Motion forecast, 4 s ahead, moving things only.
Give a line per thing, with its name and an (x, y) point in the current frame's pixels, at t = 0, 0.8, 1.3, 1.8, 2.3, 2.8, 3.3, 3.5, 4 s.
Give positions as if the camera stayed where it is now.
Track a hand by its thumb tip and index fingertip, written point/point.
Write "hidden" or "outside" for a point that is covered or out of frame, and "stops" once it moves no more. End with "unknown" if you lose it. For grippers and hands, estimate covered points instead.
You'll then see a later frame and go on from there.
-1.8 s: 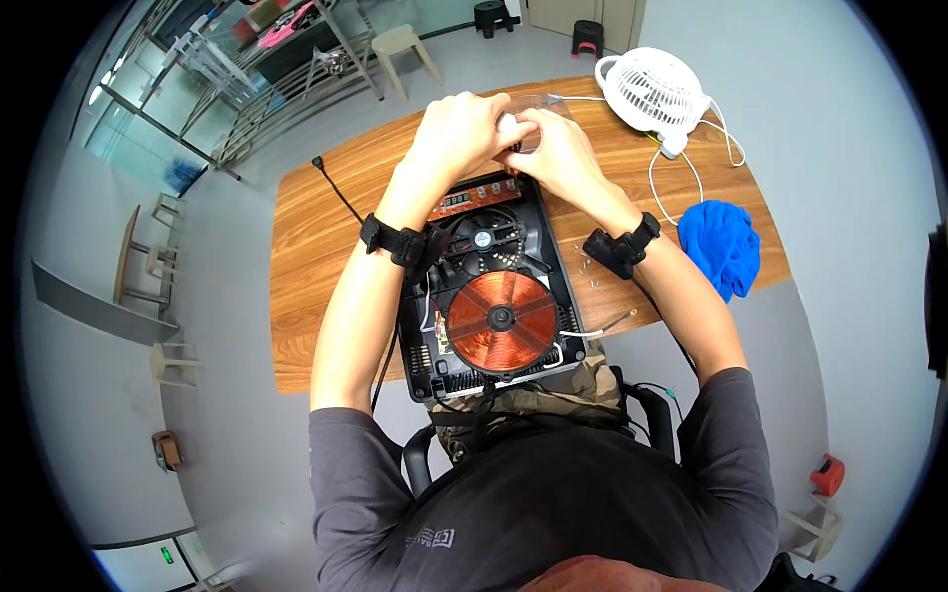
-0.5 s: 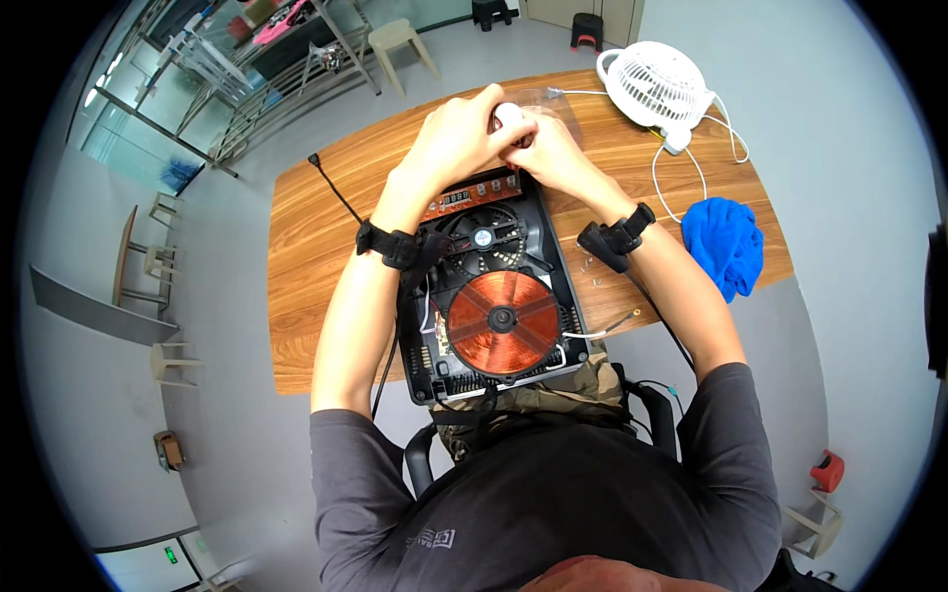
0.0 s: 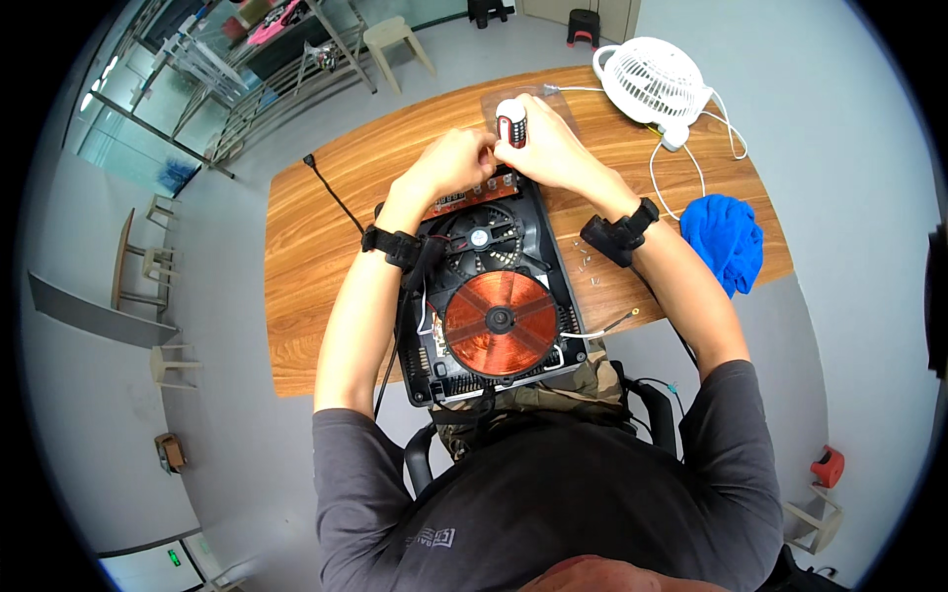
red and white screwdriver: (512, 133) (525, 142) (546, 129) (627, 137) (596, 124) (512, 126) (509, 125) stops
left hand: (492, 161)/(489, 152) (507, 190)/(505, 177) (525, 188)/(522, 182) (571, 216)/(570, 205) (549, 178)/(546, 168) (471, 156)/(470, 149) (481, 136)/(481, 128) (470, 123)/(471, 117) (480, 110)/(489, 91)
right hand: (491, 144)/(509, 117) (502, 143)/(521, 127) (520, 126)/(537, 113) (604, 123)/(621, 121) (572, 115)/(589, 107) (485, 121)/(508, 109) (482, 116)/(501, 110) stops

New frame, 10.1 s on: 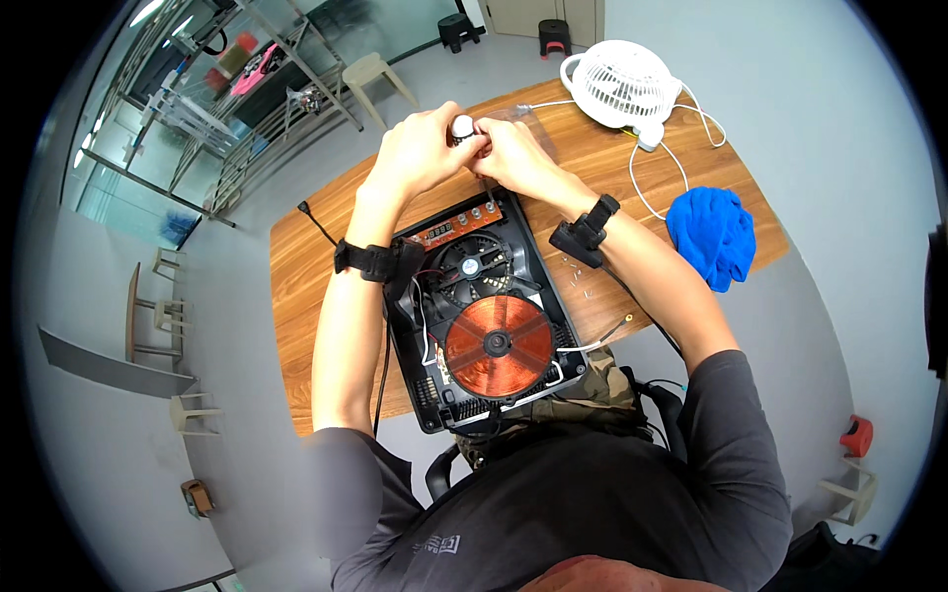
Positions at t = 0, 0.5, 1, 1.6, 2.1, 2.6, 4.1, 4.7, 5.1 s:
red and white screwdriver: (470, 144) (473, 147) (468, 149) (472, 148) (464, 152) (474, 141) (508, 137) (587, 147) (576, 142)
left hand: (486, 138)/(456, 130) (485, 131)/(449, 131) (480, 136)/(445, 132) (485, 136)/(448, 133) (481, 130)/(441, 133) (485, 134)/(449, 133) (508, 198)/(500, 188) (550, 240)/(547, 232) (554, 240)/(549, 229)
right hand: (470, 157)/(476, 147) (458, 156)/(468, 138) (459, 161)/(466, 135) (460, 160)/(470, 132) (466, 165)/(470, 139) (465, 159)/(477, 138) (487, 144)/(512, 128) (562, 147)/(593, 135) (549, 150)/(581, 133)

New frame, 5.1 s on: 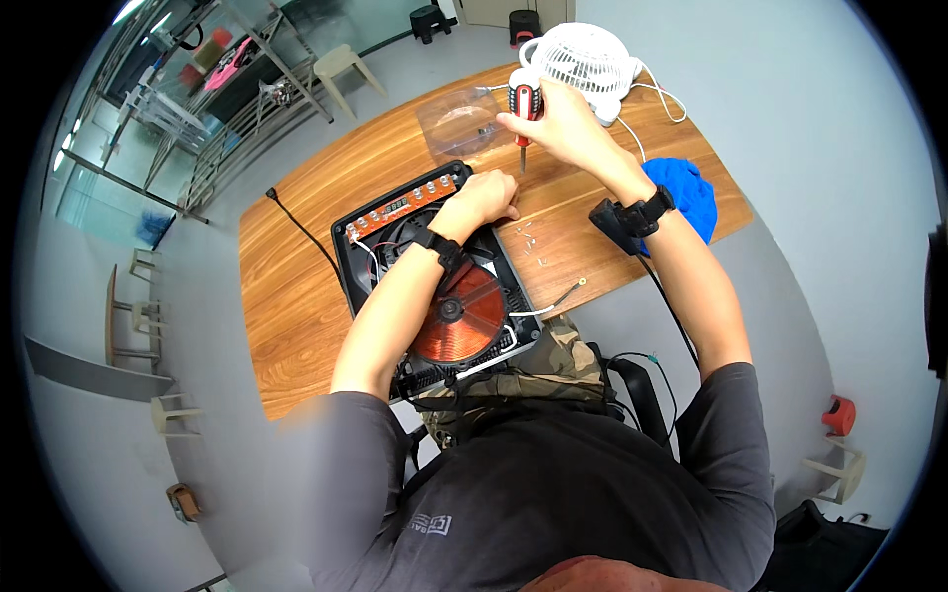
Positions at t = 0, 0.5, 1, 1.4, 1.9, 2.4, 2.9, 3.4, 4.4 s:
red and white screwdriver: (524, 112) (390, 142) (327, 169) (320, 185) (353, 143) (374, 135) (386, 121) (421, 130) (460, 188)
orange control circuit board: (401, 206) (401, 206) (401, 206) (401, 206) (406, 206) (405, 202) (387, 200) (363, 209) (316, 299)
left hand: (512, 215)/(506, 205) (361, 182)/(355, 182) (323, 196)/(321, 195) (317, 201)/(318, 198) (369, 232)/(366, 218) (369, 231)/(366, 209) (361, 235)/(356, 215) (345, 257)/(336, 235) (329, 334)/(314, 340)
right hand: (497, 121)/(529, 105) (367, 156)/(393, 131) (309, 188)/(331, 163) (307, 201)/(319, 179) (332, 157)/(356, 138) (351, 150)/(379, 129) (358, 135)/(391, 116) (406, 146)/(432, 137) (458, 208)/(472, 194)

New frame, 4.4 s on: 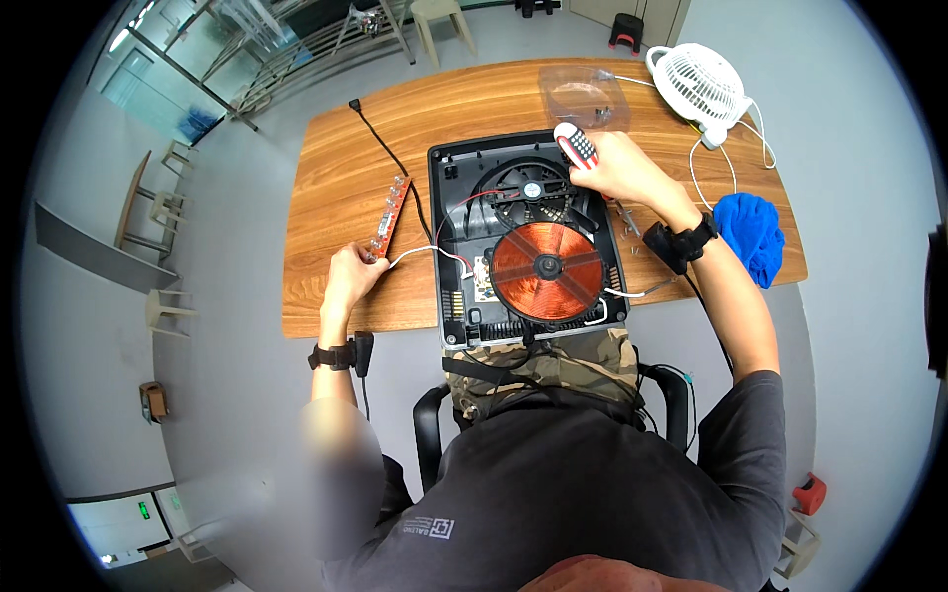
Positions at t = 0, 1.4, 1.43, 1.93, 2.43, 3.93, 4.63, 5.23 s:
red and white screwdriver: (582, 154) (583, 189) (583, 188) (586, 187) (578, 172) (579, 194) (673, 202) (669, 215)
black cooling fan: (532, 189) (530, 192) (529, 190) (533, 184) (458, 156) (404, 217) stops
left hand: (383, 262)/(362, 264) (525, 200)/(523, 178) (524, 203)/(522, 180) (525, 198)/(524, 176) (458, 175)/(443, 148) (410, 221)/(389, 220) (413, 216)/(400, 217) (411, 225)/(401, 229)
right hand: (576, 172)/(590, 165) (578, 203)/(588, 191) (576, 205)/(587, 193) (575, 205)/(588, 200) (569, 190)/(582, 182) (570, 205)/(580, 199) (651, 193)/(671, 186) (647, 204)/(675, 202)

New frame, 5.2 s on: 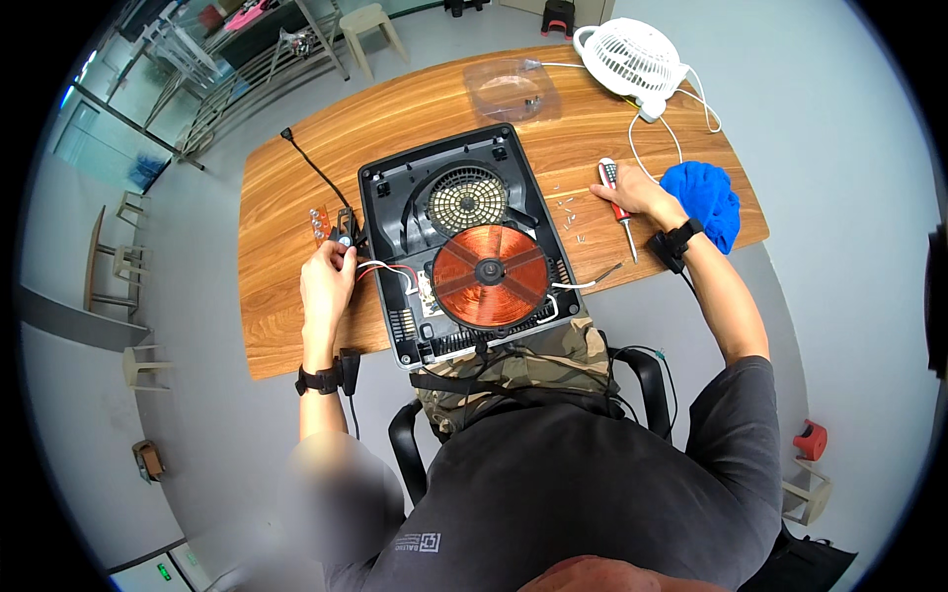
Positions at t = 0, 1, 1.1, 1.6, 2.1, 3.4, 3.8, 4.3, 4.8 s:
round copper induction coil: (489, 272) (489, 272) (489, 272) (490, 272) (467, 262) (458, 261) (469, 252) (464, 252) (466, 239)
black power cord: (338, 192) (338, 192) (338, 192) (338, 192) (338, 192) (338, 192) (338, 192) (477, 364) (437, 369)
left hand: (352, 249)/(343, 255) (424, 292)/(415, 296) (433, 295)/(426, 301) (440, 291)/(433, 303) (414, 274)/(414, 285) (402, 282)/(413, 284) (399, 370)/(393, 384) (487, 388)/(476, 367) (441, 381)/(435, 395)
right hand: (590, 188)/(620, 181) (553, 248)/(573, 246) (550, 252)/(573, 251) (539, 264)/(559, 259) (525, 258)/(561, 263) (499, 228)/(504, 251) (514, 226)/(499, 239) (512, 227)/(493, 236) (515, 220)/(498, 229)

